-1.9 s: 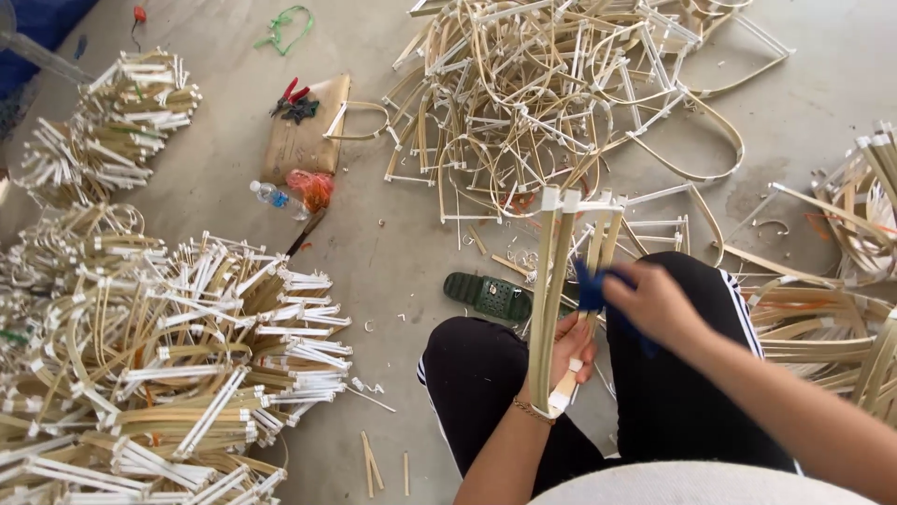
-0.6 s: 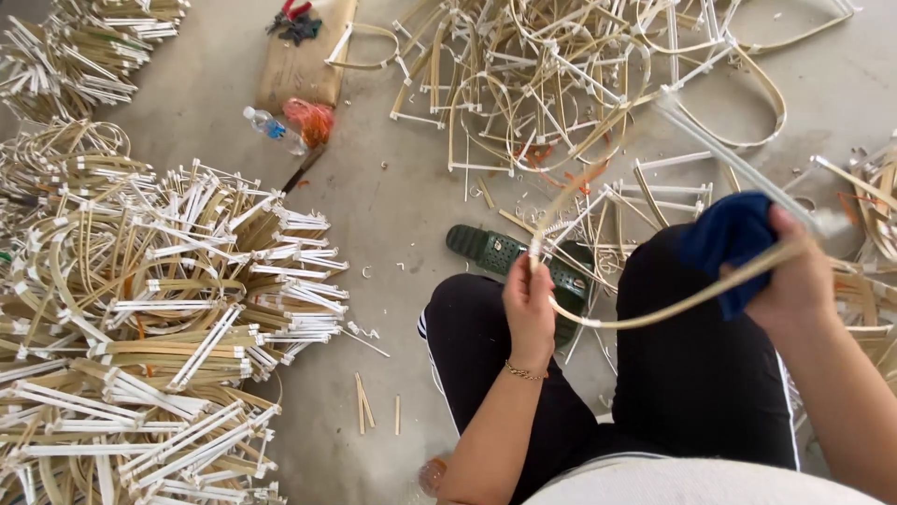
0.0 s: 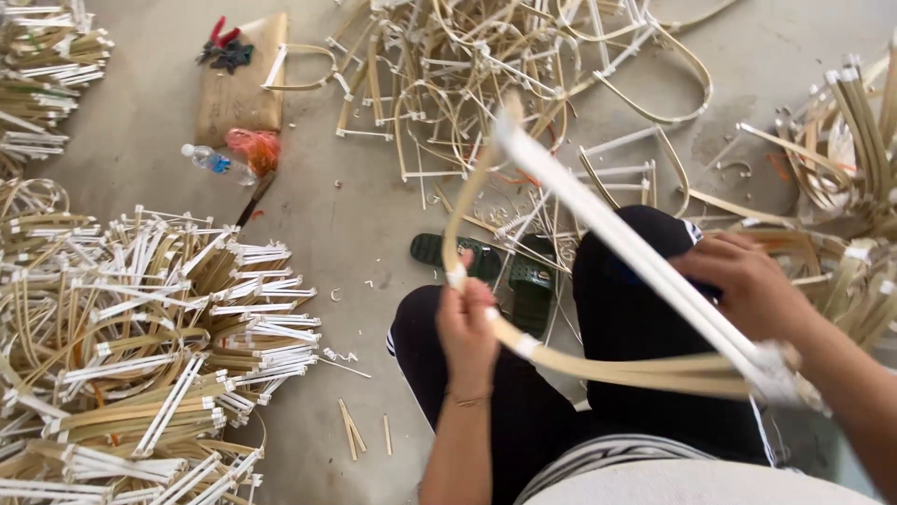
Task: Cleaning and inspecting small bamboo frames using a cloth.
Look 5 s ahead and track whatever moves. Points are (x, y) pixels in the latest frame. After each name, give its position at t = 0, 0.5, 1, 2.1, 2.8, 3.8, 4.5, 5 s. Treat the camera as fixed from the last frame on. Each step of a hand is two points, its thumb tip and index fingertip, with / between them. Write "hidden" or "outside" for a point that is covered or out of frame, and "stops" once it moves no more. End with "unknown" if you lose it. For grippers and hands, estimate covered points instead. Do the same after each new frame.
blue cloth: (687, 278) (682, 364) (682, 364) (682, 364) (682, 364) (682, 364) (664, 380) (695, 251)
U-shaped bamboo frame: (589, 288) (500, 371) (524, 360) (524, 360) (524, 360) (524, 360) (544, 353) (517, 226)
left hand: (476, 288)/(467, 260) (419, 349)/(413, 317) (598, 381)/(587, 329) (658, 395)/(663, 378) (663, 405)/(670, 396) (676, 403)/(680, 388) (473, 311)/(462, 315) (430, 306)/(419, 264)
right hand: (685, 280)/(671, 258) (687, 384)/(687, 374) (696, 411)/(656, 394) (686, 461)/(662, 448) (680, 464)/(667, 446) (684, 460)/(676, 450) (701, 441)/(676, 421) (643, 289)/(636, 279)

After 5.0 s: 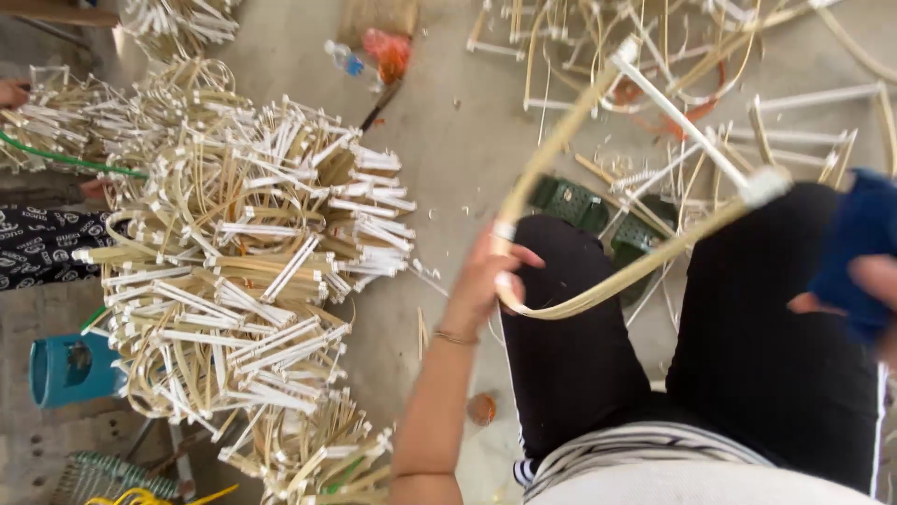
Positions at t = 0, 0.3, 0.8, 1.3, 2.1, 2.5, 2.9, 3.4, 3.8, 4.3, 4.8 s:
blue cloth: (858, 252) (632, 149) (669, 168) (677, 210) (735, 70) (712, 143) outside outside outside outside hidden
U-shaped bamboo frame: (624, 189) (627, 181) (672, 188) (691, 132) (694, 178) (702, 206) outside hidden hidden hidden hidden
U-shaped bamboo frame: hidden hidden hidden hidden hidden hidden hidden outside outside outside (762, 176)
left hand: (512, 261)/(509, 218) (583, 271)/(601, 232) (569, 249)/(574, 226) (585, 245)/(635, 235) (628, 275)/(650, 237) (624, 261)/(638, 225) outside (616, 227)/(623, 200) (611, 229)/(622, 206) (661, 200)/(672, 190) (630, 210)/(643, 185)
right hand: (771, 283)/(763, 270) (686, 195)/(655, 169) (708, 198)/(672, 165) (680, 197)/(672, 184) (745, 97)/(791, 57) (742, 150)/(742, 112) outside outside outside outside (863, 346)/outside

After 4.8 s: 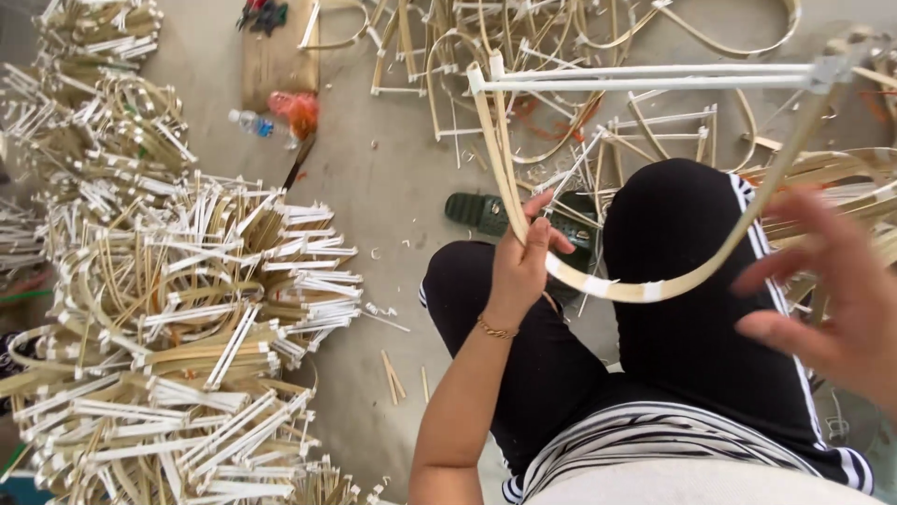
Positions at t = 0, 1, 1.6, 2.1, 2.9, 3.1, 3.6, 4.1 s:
U-shaped bamboo frame: (645, 175) (718, 189) (781, 235) (731, 215) outside hidden hidden hidden
U-shaped bamboo frame: (690, 123) (690, 123) (690, 123) (690, 123) (690, 123) (690, 123) (711, 140) (729, 71)
left hand: (543, 222)/(551, 198) (575, 262)/(570, 250) (653, 352)/(624, 324) (617, 316)/(599, 297) (480, 273)/(431, 241) (592, 372)/(611, 347) (614, 323)/(631, 284) (613, 258)/(603, 237)
right hand: (751, 309)/(791, 206) (743, 225)/(752, 183) (746, 226)/(736, 200) (735, 244)/(721, 216) outside (669, 89)/(676, 62) (719, 199)/(714, 185) (779, 83)/(765, 103)

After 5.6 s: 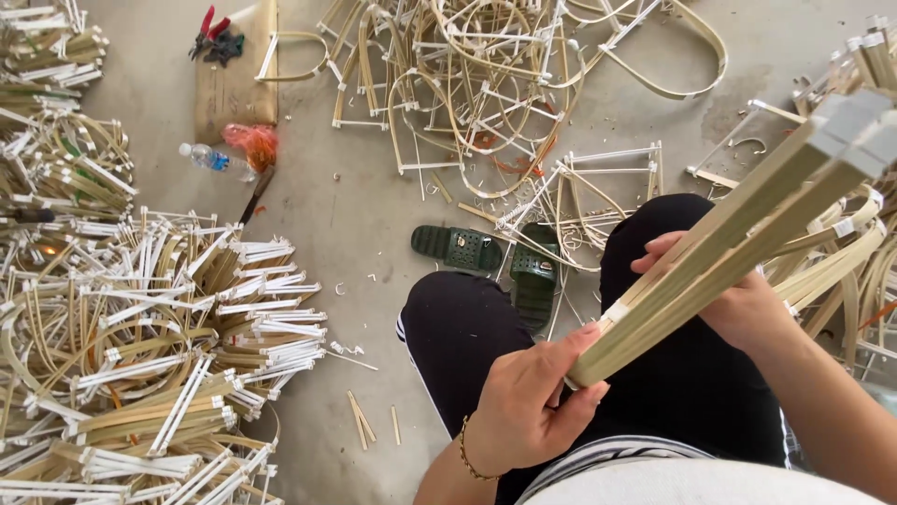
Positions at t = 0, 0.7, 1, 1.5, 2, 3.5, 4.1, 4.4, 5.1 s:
U-shaped bamboo frame: (729, 238) (555, 260) (592, 236) hidden hidden hidden hidden hidden hidden
U-shaped bamboo frame: (563, 217) (563, 217) (563, 217) (563, 217) (569, 248) (554, 197) (681, 248) (677, 233) (562, 182)
left hand: (601, 387)/(589, 326) (519, 288)/(533, 270) (494, 285)/(488, 262) (440, 265)/(416, 230) (505, 239)/(496, 223) (504, 240)/(502, 212) (566, 359)/(546, 309) (535, 289)/(539, 244) (568, 248)/(580, 224)
right hand: (681, 274)/(658, 246) (617, 391)/(597, 341) (637, 335)/(628, 297) (570, 88)/(546, 64) (588, 298)/(595, 289) (646, 211)/(632, 187) (671, 221)/(647, 197) (674, 224)/(648, 201) (878, 367)/(890, 360)

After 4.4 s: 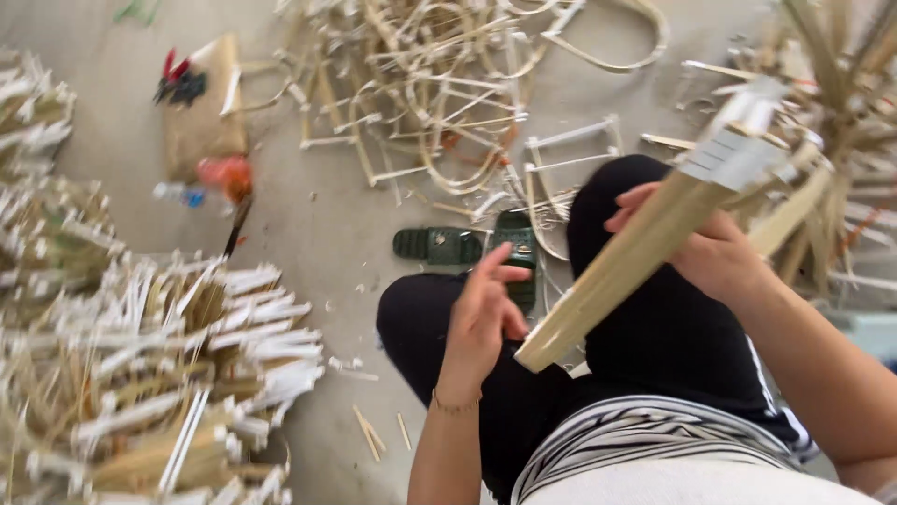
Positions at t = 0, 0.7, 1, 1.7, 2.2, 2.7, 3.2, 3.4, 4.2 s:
blue cloth: hidden (886, 344) (731, 218) (581, 123) (521, 227) (524, 96) (545, 202) (561, 167) (555, 121)
U-shaped bamboo frame: (659, 231) (542, 191) (596, 182) (551, 198) (544, 189) (528, 194) (524, 196) (522, 196) (514, 200)
left hand: (523, 306)/(523, 259) (554, 257)/(563, 231) (574, 262)/(583, 232) (533, 272)/(542, 259) (527, 259)/(529, 249) (513, 251)/(517, 221) unknown
right hand: (654, 224)/(625, 203) (879, 337)/(890, 328) (728, 213)/(733, 187) (555, 137)/(571, 100) (512, 220)/(527, 162) (508, 95)/(532, 83) (522, 198)/(544, 208) (566, 141)/(542, 159) (528, 123)/(534, 101)

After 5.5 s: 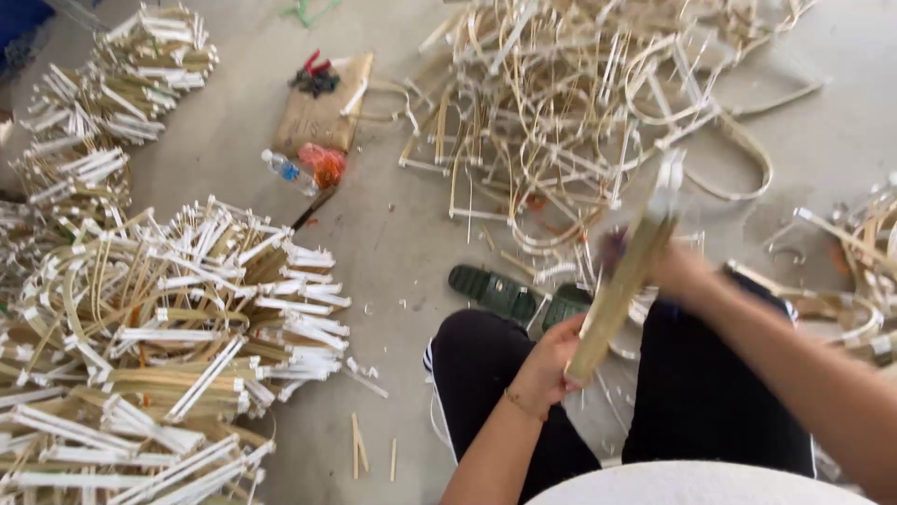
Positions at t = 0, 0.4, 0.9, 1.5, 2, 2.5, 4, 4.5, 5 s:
blue cloth: (619, 255) (714, 201) (728, 303) (736, 265) (711, 243) (727, 239) hidden (696, 336) (653, 327)
U-shaped bamboo frame: (626, 274) (617, 220) (495, 284) hidden hidden hidden hidden hidden hidden
U-shaped bamboo frame: hidden hidden (653, 284) (653, 284) (653, 284) (655, 310) (608, 237) (687, 355) (657, 309)
left hand: (592, 343)/(605, 316) (513, 301)/(562, 280) (547, 302)/(557, 285) (540, 124)/(526, 134) (644, 383)/(634, 368) (662, 374)/(661, 363) (567, 183)/(582, 182) (658, 261)/(654, 250) (589, 380)/(608, 355)
right hand: (618, 253)/(620, 238) (698, 179)/(720, 168) (702, 285)/(693, 250) (728, 239)/(719, 234) (695, 230)/(688, 224) (713, 224)/(708, 221) unknown

